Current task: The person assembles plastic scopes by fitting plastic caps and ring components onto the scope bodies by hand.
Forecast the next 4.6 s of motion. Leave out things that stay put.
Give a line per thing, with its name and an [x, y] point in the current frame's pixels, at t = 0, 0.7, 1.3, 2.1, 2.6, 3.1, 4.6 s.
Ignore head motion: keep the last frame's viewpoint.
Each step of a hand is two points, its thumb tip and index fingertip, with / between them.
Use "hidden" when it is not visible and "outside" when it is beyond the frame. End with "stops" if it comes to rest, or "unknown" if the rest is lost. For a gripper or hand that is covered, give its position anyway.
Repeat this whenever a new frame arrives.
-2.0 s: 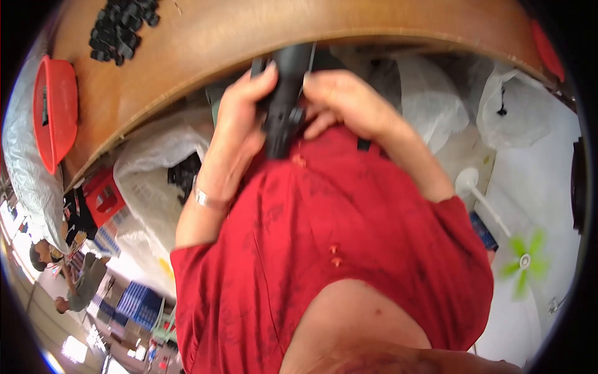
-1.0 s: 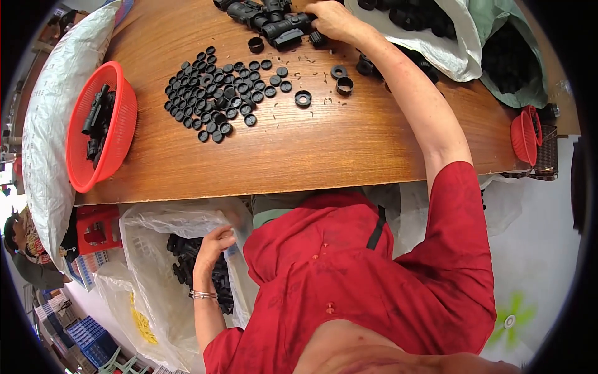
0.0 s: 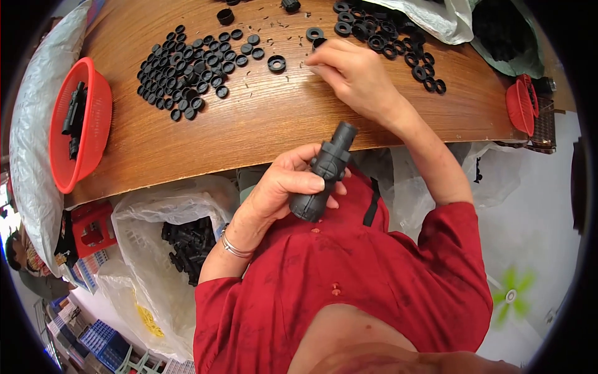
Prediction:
black plastic scope: [323, 172] [234, 115] [266, 111] [274, 115] [282, 118] [298, 127] [58, 117]
black turret cap: [277, 64] [271, 44] [290, 112] [284, 133] [285, 140] [298, 144] hidden
ribbed black sleeve: [320, 43] [320, 43] [320, 43] [320, 43] [320, 43] [337, 55] [330, 87]
left hand: [324, 186]/[345, 159] [262, 134]/[250, 101] [304, 140]/[275, 108] [314, 146]/[283, 107] [312, 154]/[290, 108] [323, 167]/[309, 107] [31, 148]/[62, 118]
right hand: [318, 66]/[316, 58] [276, 44]/[274, 44] [297, 110]/[301, 93] [307, 137]/[300, 130] [329, 61]/[335, 46] [338, 60]/[346, 42] [374, 88]/[365, 82]

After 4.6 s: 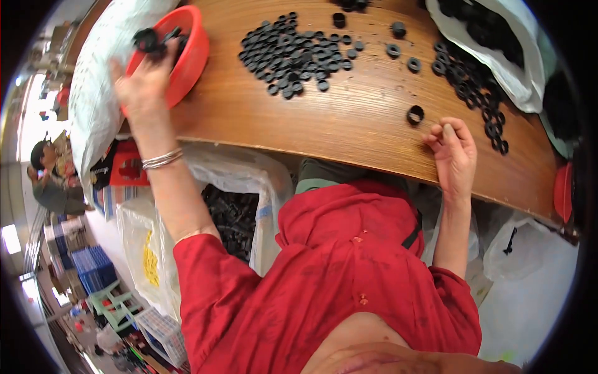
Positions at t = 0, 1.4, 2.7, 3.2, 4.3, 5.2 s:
black plastic scope: hidden [401, 103] [385, 166] [390, 164] [388, 153] [470, 125]
ribbed black sleeve: [415, 115] hidden [412, 116] [414, 159] [404, 132] [442, 121]
left hand: [113, 60]/[154, 48] [375, 120]/[374, 87] [396, 202]/[403, 154] [368, 175]/[389, 141] [406, 184]/[404, 123] [438, 136]/[437, 112]
right hand: [451, 129]/[445, 121] [426, 117]/[442, 77] [416, 126]/[423, 108] [412, 173]/[416, 150] [450, 127]/[454, 122] [472, 130]/[488, 103]

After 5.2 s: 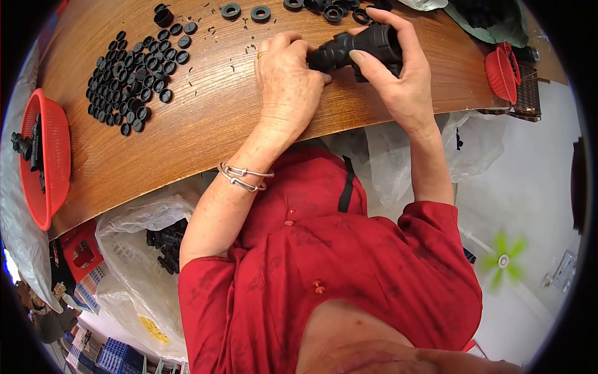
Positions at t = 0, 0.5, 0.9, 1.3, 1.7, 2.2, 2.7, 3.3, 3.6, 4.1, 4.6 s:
black plastic scope: [357, 50] [349, 48] [344, 43] [351, 44] [334, 41] [311, 38] [189, 121] [198, 113] [197, 106] [266, 88] [265, 65]
ribbed black sleeve: [320, 59] [323, 62] [327, 64] [311, 57] [292, 49] [262, 39] [165, 88] [182, 82] [181, 82] [222, 112] hidden
black plastic ring: hidden hidden hidden hidden hidden [252, 41] [158, 76] [177, 68] [175, 71] [208, 117] hidden
small black cap: hidden hidden hidden hidden hidden hidden hidden [212, 121] [209, 117] [255, 94] hidden
left hand: [325, 76]/[312, 51] [327, 76]/[316, 56] [298, 18]/[300, 6] [376, 17]/[374, 9] [343, 6]/outside [257, 68]/[293, 55] [137, 127]/[189, 78] [243, 117]/[189, 75] [244, 116]/[199, 82] [184, 89]/[233, 36] [291, 92]/[274, 37]
right hand: [361, 54]/[371, 15] [354, 51]/[359, 10] [348, 48]/[350, 9] [353, 47]/[347, 17] [339, 42]/outside [300, 69]/[319, 3] [194, 49]/[193, 39] [230, 121]/[230, 110] [245, 130]/[233, 114] [316, 101]/[291, 63] outside

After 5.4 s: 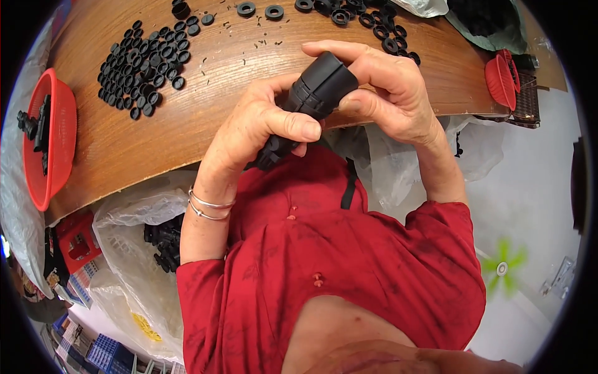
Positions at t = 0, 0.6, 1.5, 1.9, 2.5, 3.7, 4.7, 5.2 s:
black plastic scope: [295, 114] [298, 145] [300, 179] [297, 178] [302, 170] [169, 231] hidden hidden
black plastic scope: hidden hidden hidden hidden hidden hidden [225, 66] [254, 73]
ribbed black sleeve: hidden [263, 179] [300, 211] [291, 213] [297, 203] hidden hidden hidden
small black cap: hidden [277, 166] [298, 192] [294, 185] hidden hidden hidden hidden
wide black lens hood: [329, 77] [328, 117] [303, 147] [310, 142] [309, 134] [158, 221] hidden hidden
left hand: [322, 128]/[324, 100] [325, 166]/[322, 132] [293, 152]/[293, 149] [294, 144]/[300, 146] [306, 148]/[302, 144] [155, 229]/[164, 222] [262, 107]/[246, 54] [265, 100]/[281, 76]
right hand: [344, 104]/[343, 91] [342, 142]/[338, 129] [310, 164]/[300, 180] [317, 159]/[296, 165] [311, 152]/[298, 156] unknown

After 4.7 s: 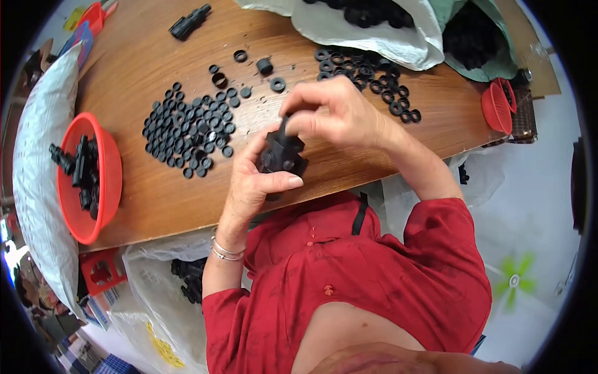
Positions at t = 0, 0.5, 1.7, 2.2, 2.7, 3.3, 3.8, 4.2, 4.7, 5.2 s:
black plastic scope: [281, 156] [295, 159] [273, 151] [308, 173] [292, 171] [310, 181] [325, 193] [329, 196] [328, 191] [333, 194]
ribbed black sleeve: [264, 66] [264, 66] [281, 134] [315, 155] [296, 146] [321, 171] [334, 188] [339, 190] [341, 184] [346, 187]
black plastic ring: [303, 89] [303, 89] [303, 89] [303, 89] [309, 102] [330, 163] [342, 181] [346, 183] [345, 175] [349, 178]
left hand: [303, 179]/[286, 131] [303, 171]/[311, 144] [286, 171]/[264, 138] [328, 205]/[307, 133] [326, 193]/[291, 133] [317, 209]/[311, 139] [309, 205]/[341, 154] [314, 205]/[345, 158] [317, 200]/[345, 156] [324, 205]/[352, 160]
right hand: [298, 115]/[293, 107] [346, 29]/[346, 9] [295, 133]/[288, 114] [320, 160]/[312, 147] [317, 106]/[308, 96] [334, 163]/[318, 150] [349, 169]/[324, 177] [350, 170]/[334, 182] [352, 162]/[334, 172] [354, 163]/[335, 175]

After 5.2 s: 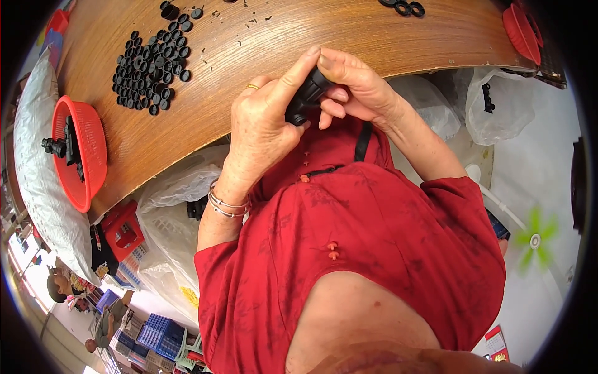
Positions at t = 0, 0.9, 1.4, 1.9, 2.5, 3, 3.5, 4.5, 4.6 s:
black plastic scope: [306, 97] [324, 8] [324, 6] outside [205, 77] [200, 80] [193, 81] [198, 48] [203, 45]
ribbed black sleeve: [315, 84] [317, 37] [317, 31] [316, 25] [178, 57] [177, 59] [168, 63] [169, 36] [172, 35]
black plastic ring: [322, 75] hidden hidden hidden [161, 55] [158, 58] [150, 64] [152, 32] [155, 30]
small black cap: [196, 13] [196, 13] [196, 13] [196, 13] [196, 13] [195, 15] [193, 38] hidden hidden
left hand: [305, 115]/[318, 50] [305, 4]/outside [350, 21]/outside [276, 33]/[284, 21] [174, 84]/[197, 46] [171, 79]/[191, 48] [156, 84]/[182, 54] [202, 49]/[200, 24] [191, 49]/[200, 23]
right hand: [325, 54]/[304, 73] [324, 12]/outside [323, 24]/outside outside [215, 11]/[211, 8] [208, 7]/[204, 4] [201, 36]/[197, 35] [236, 81]/[227, 39] [240, 76]/[230, 37]

